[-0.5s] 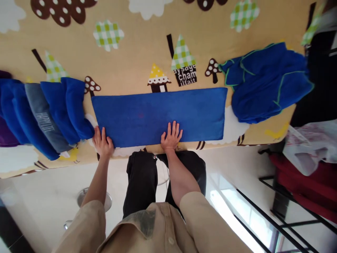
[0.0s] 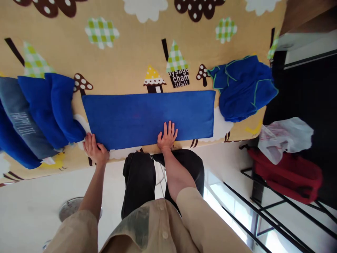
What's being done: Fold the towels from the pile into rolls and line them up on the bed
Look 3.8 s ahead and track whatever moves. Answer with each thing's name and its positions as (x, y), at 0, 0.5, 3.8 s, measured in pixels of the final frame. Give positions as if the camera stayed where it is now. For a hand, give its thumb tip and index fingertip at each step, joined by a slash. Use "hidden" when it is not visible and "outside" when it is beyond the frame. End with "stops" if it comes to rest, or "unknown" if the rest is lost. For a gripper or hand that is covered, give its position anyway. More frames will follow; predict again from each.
left hand: (100, 143)/(94, 133) (102, 145)/(95, 133) (163, 85)/(162, 82)

